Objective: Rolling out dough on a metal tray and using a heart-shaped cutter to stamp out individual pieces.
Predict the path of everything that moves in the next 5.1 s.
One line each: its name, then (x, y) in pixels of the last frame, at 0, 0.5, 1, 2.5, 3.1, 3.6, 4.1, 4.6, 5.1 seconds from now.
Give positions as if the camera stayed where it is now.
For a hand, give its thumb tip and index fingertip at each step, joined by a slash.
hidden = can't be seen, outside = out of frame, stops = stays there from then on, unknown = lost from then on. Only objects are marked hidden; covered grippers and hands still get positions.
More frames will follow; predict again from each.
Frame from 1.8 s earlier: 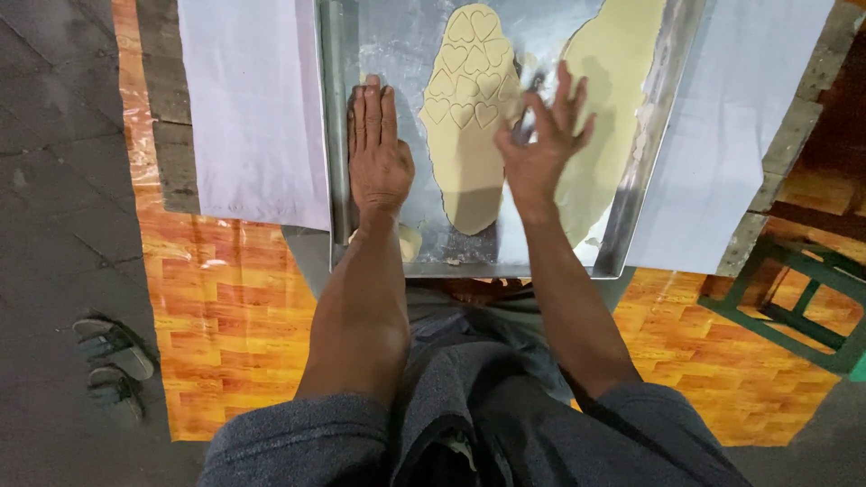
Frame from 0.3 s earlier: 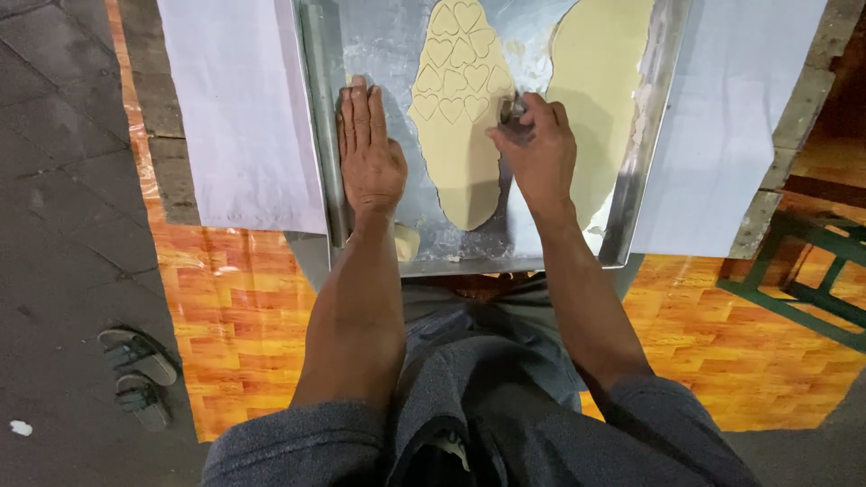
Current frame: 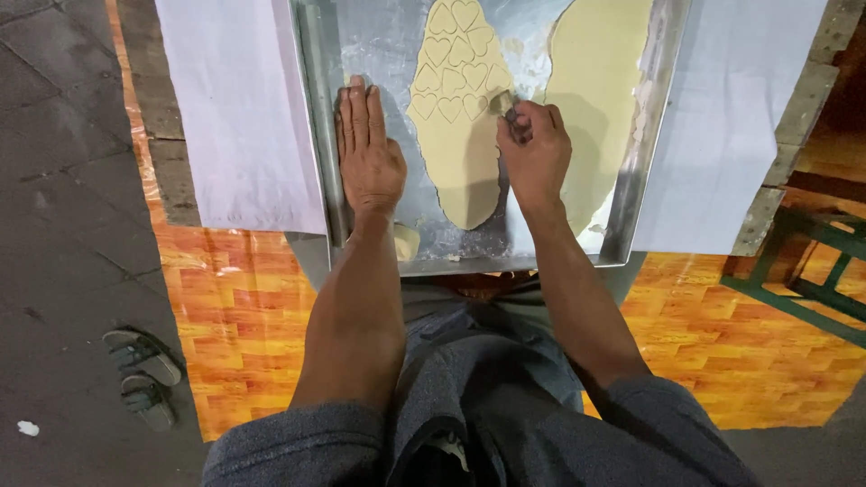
right hand: (503, 124)/(515, 109) (502, 125)/(508, 103) (505, 130)/(519, 103) (484, 119)/(511, 98) (500, 135)/(519, 111) (503, 130)/(515, 112) (531, 103)/(536, 88) (473, 31)/outside (526, 13)/outside

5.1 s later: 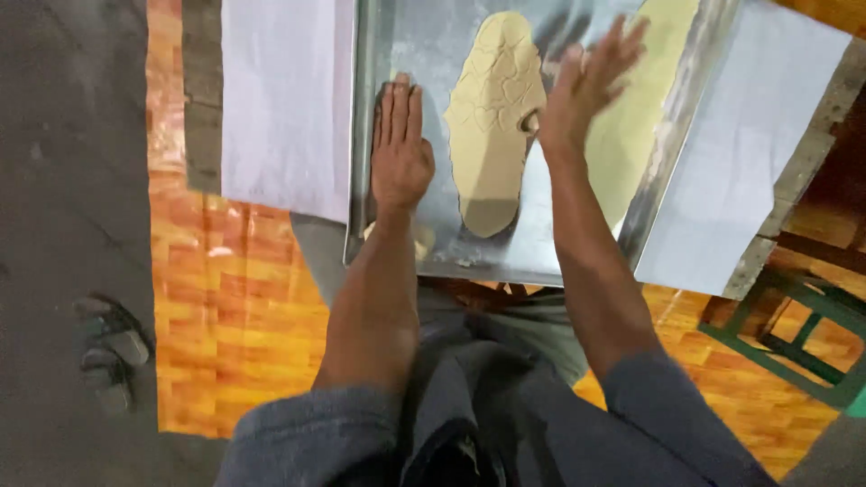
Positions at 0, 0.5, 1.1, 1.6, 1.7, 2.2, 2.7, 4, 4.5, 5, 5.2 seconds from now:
heart-shaped metal cutter: (532, 122) (531, 127) (553, 172) (476, 154) (471, 151) (468, 146) (472, 146) (462, 142) stops
right hand: (575, 47)/(623, 17) (512, 134)/(537, 124) (543, 177)/(560, 168) (459, 165)/(476, 145) (455, 161)/(471, 139) (461, 164)/(471, 130) (463, 165)/(474, 136) (459, 161)/(470, 126) (471, 110)/(495, 77) (430, 68)/(469, 21) (437, 66)/(467, 18)

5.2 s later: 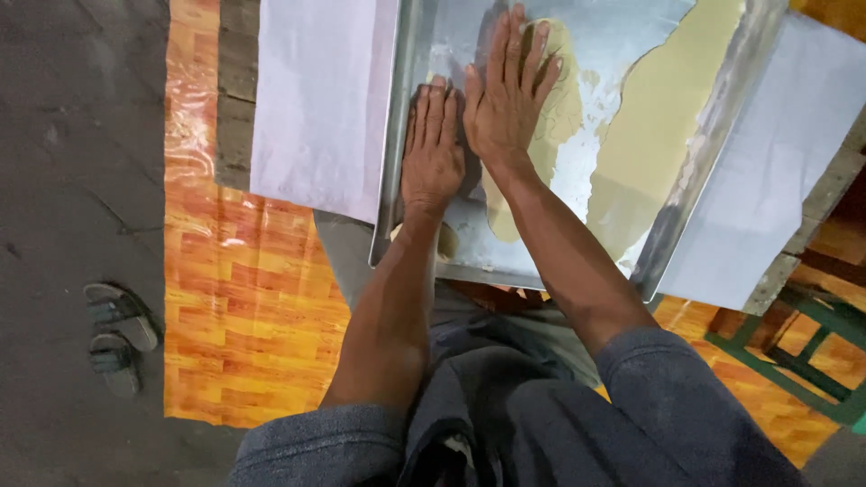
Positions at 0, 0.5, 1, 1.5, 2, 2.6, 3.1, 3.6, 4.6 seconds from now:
heart-shaped metal cutter: (497, 142) (497, 142) (510, 133) (506, 128) (502, 124) (509, 140) (513, 134) (517, 134) hidden
left hand: (452, 140)/(451, 91) (452, 135)/(459, 88) (514, 144)/(505, 105) (504, 140)/(508, 118) (495, 128)/(496, 110) (506, 147)/(508, 127) (508, 142)/(509, 119) (511, 143)/(513, 120) (569, 73)/(553, 14)
right hand: (470, 67)/(505, 20) (685, 129)/(749, 116) (673, 213)/(720, 191) (669, 213)/(722, 194) (668, 214)/(718, 197) (660, 211)/(712, 198) (654, 208)/(705, 196) stops

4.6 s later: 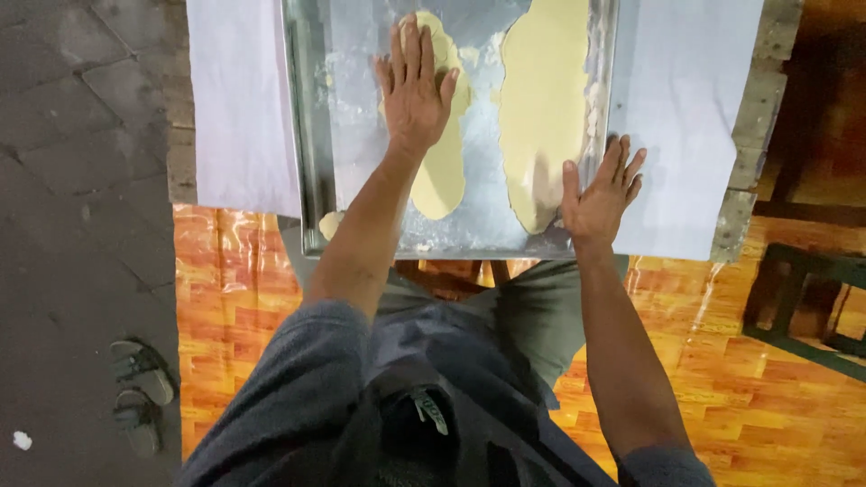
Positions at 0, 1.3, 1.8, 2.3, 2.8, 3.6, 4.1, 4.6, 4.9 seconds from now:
heart-shaped metal cutter: hidden (427, 122) (425, 122) (442, 125) (446, 125) stops
left hand: (456, 71)/(424, 29) (433, 139)/(419, 115) (429, 133)/(424, 119) (450, 141)/(442, 121) (452, 140)/(443, 121) (458, 140)/(444, 105) (453, 143)/(443, 120) (436, 133)/(461, 108) (448, 140)/(452, 117)

